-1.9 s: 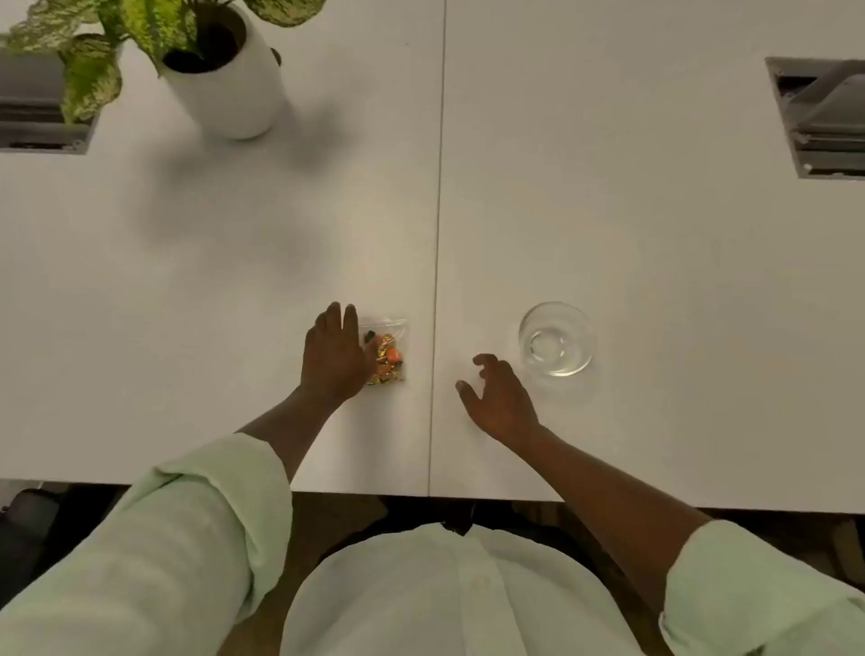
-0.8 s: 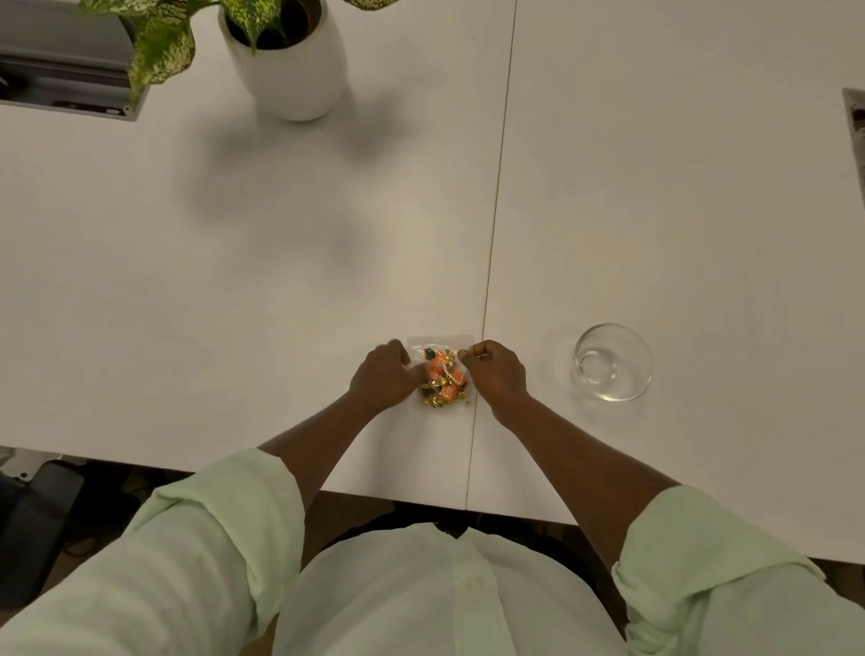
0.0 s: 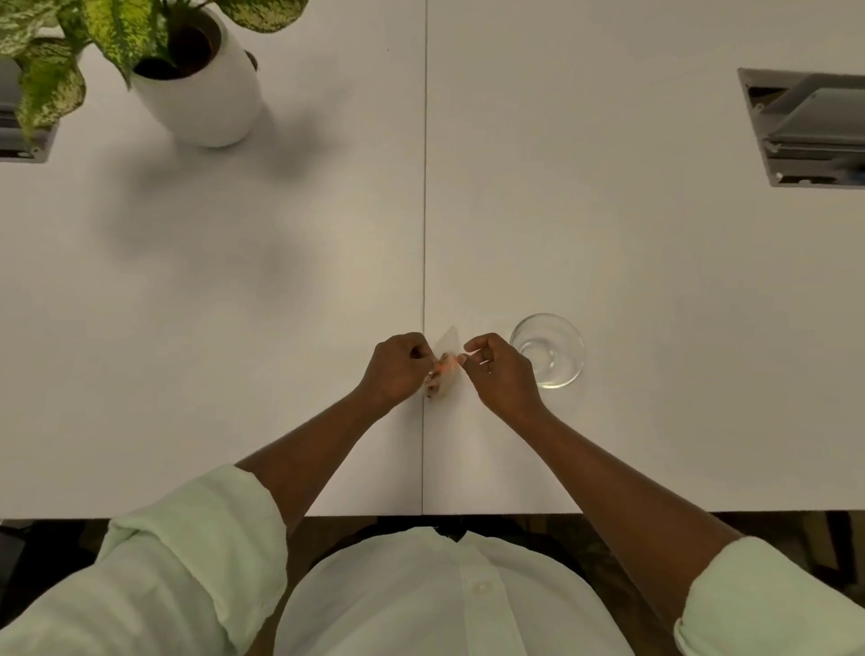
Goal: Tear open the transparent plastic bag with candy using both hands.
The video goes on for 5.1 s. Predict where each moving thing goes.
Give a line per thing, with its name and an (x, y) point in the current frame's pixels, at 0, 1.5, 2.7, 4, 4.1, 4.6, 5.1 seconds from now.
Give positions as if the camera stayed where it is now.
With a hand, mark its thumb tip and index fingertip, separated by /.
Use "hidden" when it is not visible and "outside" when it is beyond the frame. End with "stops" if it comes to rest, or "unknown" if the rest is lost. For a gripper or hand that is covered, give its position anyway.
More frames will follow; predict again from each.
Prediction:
transparent plastic zip bag: (445, 365) (477, 386) (476, 393) (481, 390) (482, 392) (482, 382) (485, 390)
bunch of colorful wrapped candies: (442, 375) (474, 386) hidden hidden hidden hidden hidden
left hand: (425, 365)/(423, 370) (481, 383)/(474, 392) (467, 394)/(473, 394) (479, 389)/(481, 408) (479, 383)/(482, 403) stops
right hand: (463, 356)/(468, 352) (481, 370)/(480, 384) (472, 372)/(484, 394) (489, 379)/(483, 407) (489, 375)/(482, 401) (485, 368)/(481, 397) (488, 374)/(488, 394)

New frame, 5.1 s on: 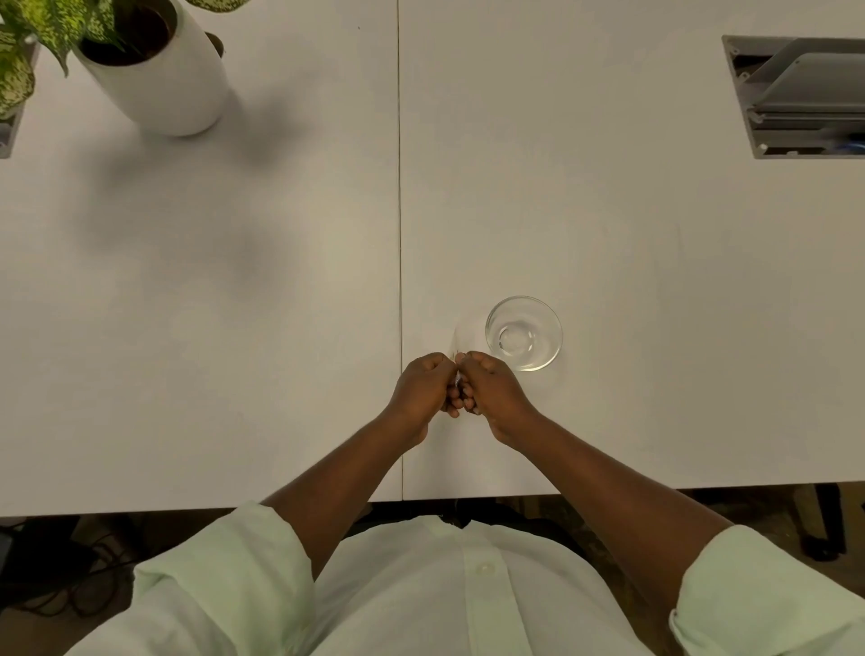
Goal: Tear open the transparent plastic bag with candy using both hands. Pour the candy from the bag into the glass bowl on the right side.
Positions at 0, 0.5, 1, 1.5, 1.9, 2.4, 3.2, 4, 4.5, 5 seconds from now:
transparent plastic zip bag: (458, 375) (460, 376) (456, 377) (460, 374) (459, 378) (459, 368) (459, 371) (458, 363) (440, 365) (478, 346)
bunch of colorful wrapped candies: hidden hidden hidden hidden hidden hidden (458, 367) (458, 362) (435, 371) (473, 348)
left hand: (450, 372)/(453, 385) (451, 367)/(460, 383) (451, 375)/(458, 389) (459, 368)/(461, 378) (446, 377)/(459, 385) (454, 369)/(449, 370) (430, 355)/(429, 363) (448, 348)/(437, 358) (424, 348)/(437, 365) (440, 339)/(447, 341)
right hand: (461, 359)/(461, 379) (463, 351)/(461, 378) (452, 361)/(463, 389) (461, 357)/(469, 380) (465, 362)/(469, 385) (463, 373)/(465, 394) (484, 355)/(498, 376) (439, 395)/(449, 377) (477, 344)/(459, 359) (522, 338)/(503, 351)

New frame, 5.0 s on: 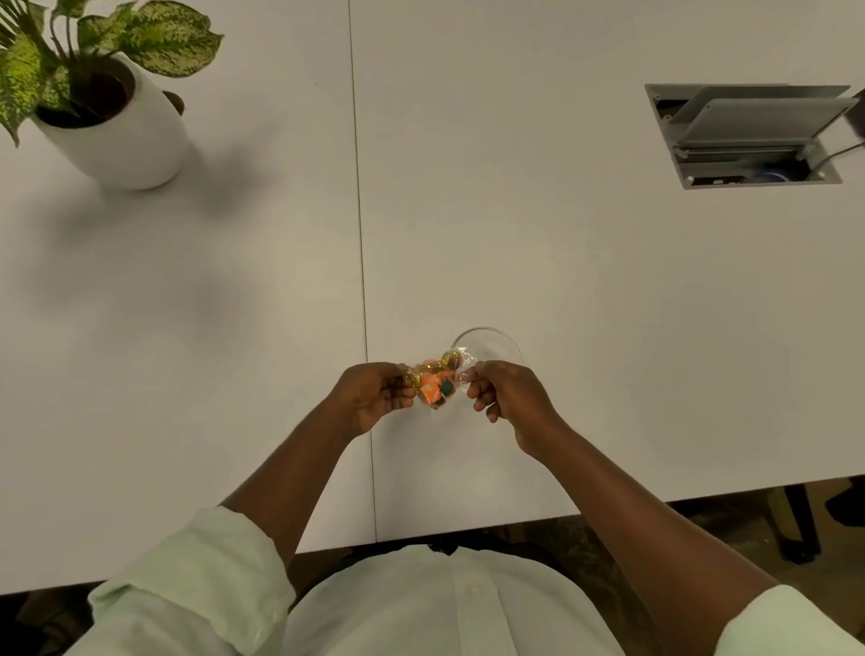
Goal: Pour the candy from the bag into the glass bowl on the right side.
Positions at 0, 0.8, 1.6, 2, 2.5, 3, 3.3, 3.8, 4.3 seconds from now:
transparent plastic zip bag: (441, 379) (456, 370) (456, 369) stops
bunch of colorful wrapped candies: (435, 381) (455, 368) (456, 363) (455, 366) (457, 366) (463, 365) (470, 365) (469, 362) (480, 366)
left hand: (404, 375)/(411, 376) (415, 364)/(420, 370) (411, 360)/(419, 363) (409, 358)/(417, 360) (404, 359)/(413, 360) (403, 352)/(411, 355) stops
right hand: (481, 368)/(464, 382) (499, 367)/(483, 378) stops

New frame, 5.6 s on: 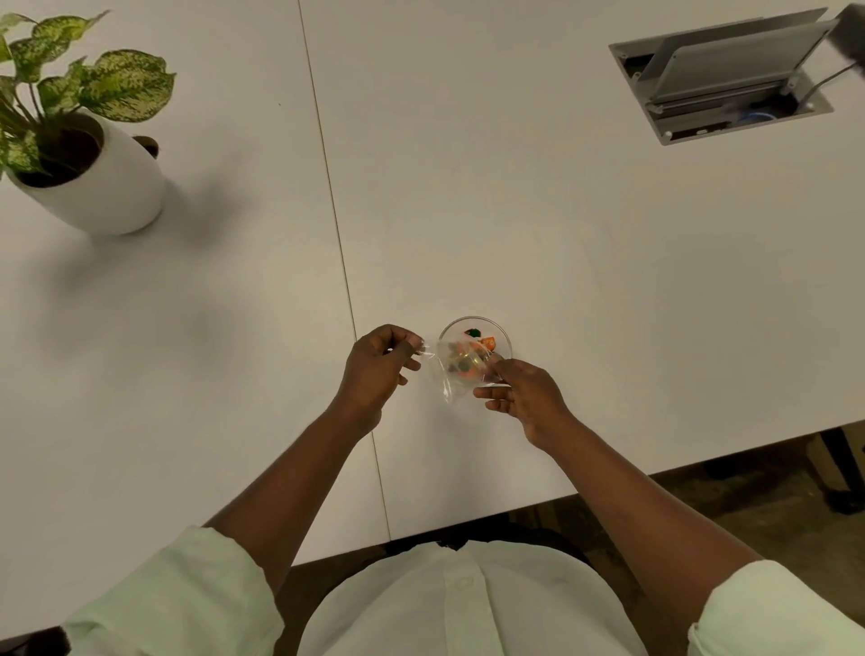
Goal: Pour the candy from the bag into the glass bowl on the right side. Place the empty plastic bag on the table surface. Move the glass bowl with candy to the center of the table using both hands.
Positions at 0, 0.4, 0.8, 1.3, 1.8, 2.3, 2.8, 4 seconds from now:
transparent plastic zip bag: (457, 367) (431, 376) (406, 383) (360, 404) (298, 435) (291, 441) (291, 441) hidden
bunch of colorful wrapped candies: (472, 356) (472, 356) (472, 356) (472, 356) (472, 356) (472, 356) (472, 356) (439, 246)
small clear glass bowl: (476, 353) (476, 353) (476, 353) (476, 353) (476, 353) (476, 353) (476, 353) (440, 239)
left hand: (410, 345)/(418, 348) (379, 386)/(385, 387) (389, 383)/(384, 383) (336, 422)/(339, 423) (269, 471)/(272, 477) (271, 469)/(258, 476) (384, 384)/(373, 384) (415, 255)/(411, 250)
right hand: (492, 359)/(484, 372) (480, 365)/(475, 362) (435, 364)/(430, 344) (391, 377)/(389, 380) (327, 400)/(327, 405) (320, 395)/(328, 383) (469, 330)/(473, 323) (470, 246)/(467, 242)

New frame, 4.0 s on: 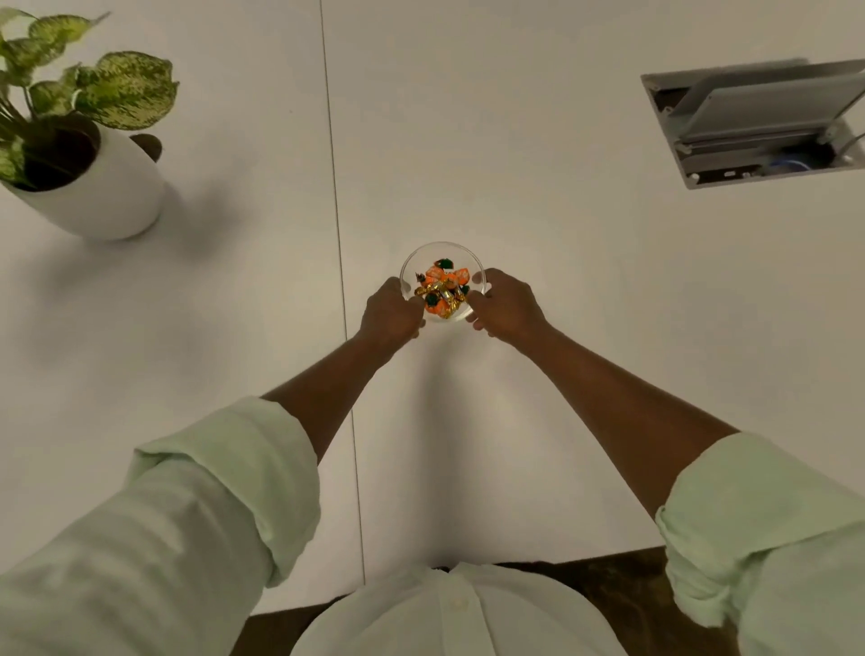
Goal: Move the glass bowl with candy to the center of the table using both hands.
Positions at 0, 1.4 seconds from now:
bunch of colorful wrapped candies: (442, 289) (404, 157)
small clear glass bowl: (443, 281) (403, 152)
left hand: (415, 298)/(412, 290) (383, 161)/(381, 164)
right hand: (475, 293)/(473, 285) (427, 151)/(426, 157)

